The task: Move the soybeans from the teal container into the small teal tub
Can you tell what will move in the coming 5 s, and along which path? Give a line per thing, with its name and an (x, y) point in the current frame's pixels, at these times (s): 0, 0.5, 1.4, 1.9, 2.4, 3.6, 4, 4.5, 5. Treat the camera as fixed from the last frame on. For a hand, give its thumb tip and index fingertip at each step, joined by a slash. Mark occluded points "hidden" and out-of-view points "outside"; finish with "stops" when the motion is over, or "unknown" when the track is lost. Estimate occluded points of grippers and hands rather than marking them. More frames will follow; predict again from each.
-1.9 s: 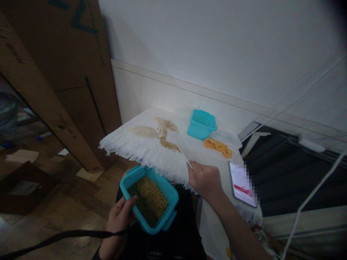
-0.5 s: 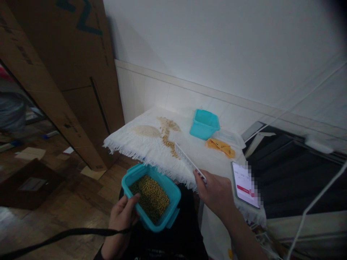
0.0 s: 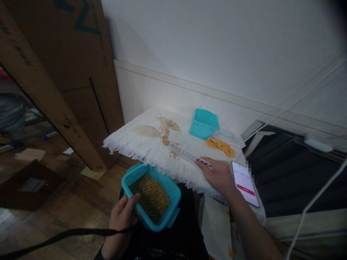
white slotted plastic scraper: (188, 156) (188, 154) (199, 160) (193, 171) (187, 181) (187, 166) (186, 167) (180, 174) (189, 153)
right hand: (198, 162)/(196, 162) (196, 157)/(194, 156) (209, 167)/(209, 167) (203, 180)/(201, 177) (198, 193)/(194, 188) (198, 174)/(196, 173) (196, 177)/(193, 175) (192, 181)/(187, 178) (197, 160)/(197, 160)

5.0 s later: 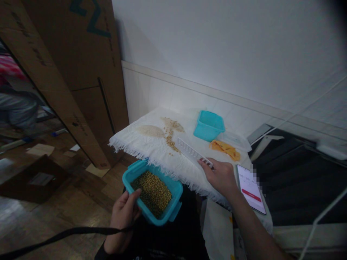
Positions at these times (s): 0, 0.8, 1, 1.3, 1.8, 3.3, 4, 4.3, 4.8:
teal container with soybeans: (152, 193) (152, 193) (153, 193) (152, 193) (152, 193) (148, 191) (148, 191) (148, 191) (147, 188)
white slotted plastic scraper: (193, 155) (192, 160) (189, 161) (194, 160) (188, 162) (191, 155) (193, 159) (190, 161) (179, 165)
left hand: (142, 190)/(141, 195) (141, 190)/(139, 197) (142, 189)/(140, 196) (141, 189)/(140, 194) (139, 189)/(138, 196) (138, 188)/(136, 193) (137, 188)/(135, 195) (137, 188)/(136, 192) (135, 187)/(134, 192)
right hand: (202, 161)/(201, 162) (202, 168)/(200, 168) (198, 170)/(197, 169) (201, 169)/(201, 169) (197, 171)/(196, 169) (200, 161)/(199, 160) (201, 165)/(201, 163) (198, 167)/(196, 166) (190, 173)/(187, 172)

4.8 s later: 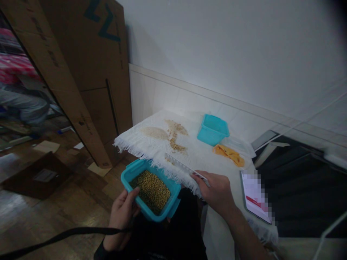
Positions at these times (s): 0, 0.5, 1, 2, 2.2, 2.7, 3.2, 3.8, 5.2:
white slotted plastic scraper: (184, 168) (193, 152) (190, 155) (190, 164) (190, 164) (179, 175) (186, 154) (180, 165) (182, 151)
pile of loose soybeans: (175, 143) (174, 142) (172, 142) (173, 142) (173, 142) (173, 143) (172, 138) (172, 142) (172, 136)
right hand: (195, 177)/(192, 175) (202, 160)/(202, 160) (199, 162)/(198, 162) (199, 172)/(197, 171) (198, 171)/(196, 170) (190, 179)/(187, 178) (195, 159)/(194, 159) (191, 170)/(187, 170) (190, 155)/(190, 156)

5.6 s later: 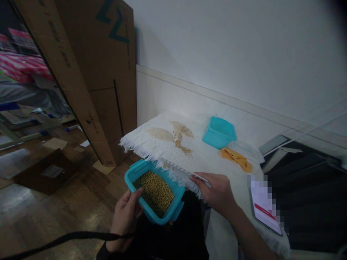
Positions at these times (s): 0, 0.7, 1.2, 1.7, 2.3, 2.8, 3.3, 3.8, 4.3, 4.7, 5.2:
white slotted plastic scraper: (182, 172) (200, 152) (199, 157) (198, 159) (197, 163) (197, 165) (204, 175) (200, 185) (197, 171) stops
right hand: (195, 178)/(192, 176) (209, 159)/(210, 163) (208, 164)/(207, 167) (208, 167)/(206, 169) (207, 169)/(206, 170) (208, 172)/(205, 172) (215, 182)/(213, 181) (211, 192)/(207, 189) (209, 179)/(207, 178) (209, 180)/(206, 180) (208, 181)/(205, 181)

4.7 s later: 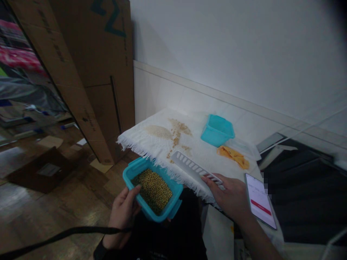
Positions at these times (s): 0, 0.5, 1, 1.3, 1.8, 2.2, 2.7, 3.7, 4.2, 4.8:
white slotted plastic scraper: (195, 169) (195, 170) (194, 160) (189, 156) (184, 159) (183, 162) (189, 159) (206, 150) (203, 150) (194, 151)
right hand: (207, 177)/(204, 177) (206, 178)/(203, 178) (203, 169)/(202, 171) (197, 161)/(197, 164) (194, 165)/(193, 167) (193, 170)/(192, 172) (198, 166)/(199, 170) (213, 154)/(214, 157) (211, 154)/(212, 157) (204, 154)/(205, 158)

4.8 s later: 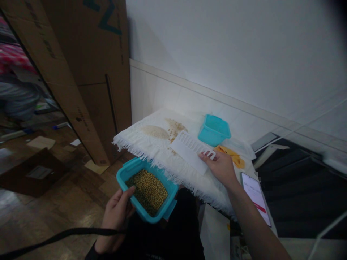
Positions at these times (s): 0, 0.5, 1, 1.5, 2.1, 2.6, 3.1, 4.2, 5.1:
white slotted plastic scraper: (191, 151) (189, 151) (186, 151) (184, 149) (182, 152) (180, 156) (186, 153) (190, 141) (185, 147)
pile of loose soybeans: (172, 137) (172, 137) (172, 135) (171, 134) (173, 135) (173, 136) (172, 133) (172, 139) (168, 146)
right hand: (201, 154)/(202, 158) (199, 154)/(201, 159) (195, 154)/(196, 158) (194, 152)/(195, 157) (191, 155)/(193, 160) (190, 160)/(190, 163) (195, 159)/(196, 164) (198, 142)/(199, 146) (194, 150)/(195, 152)

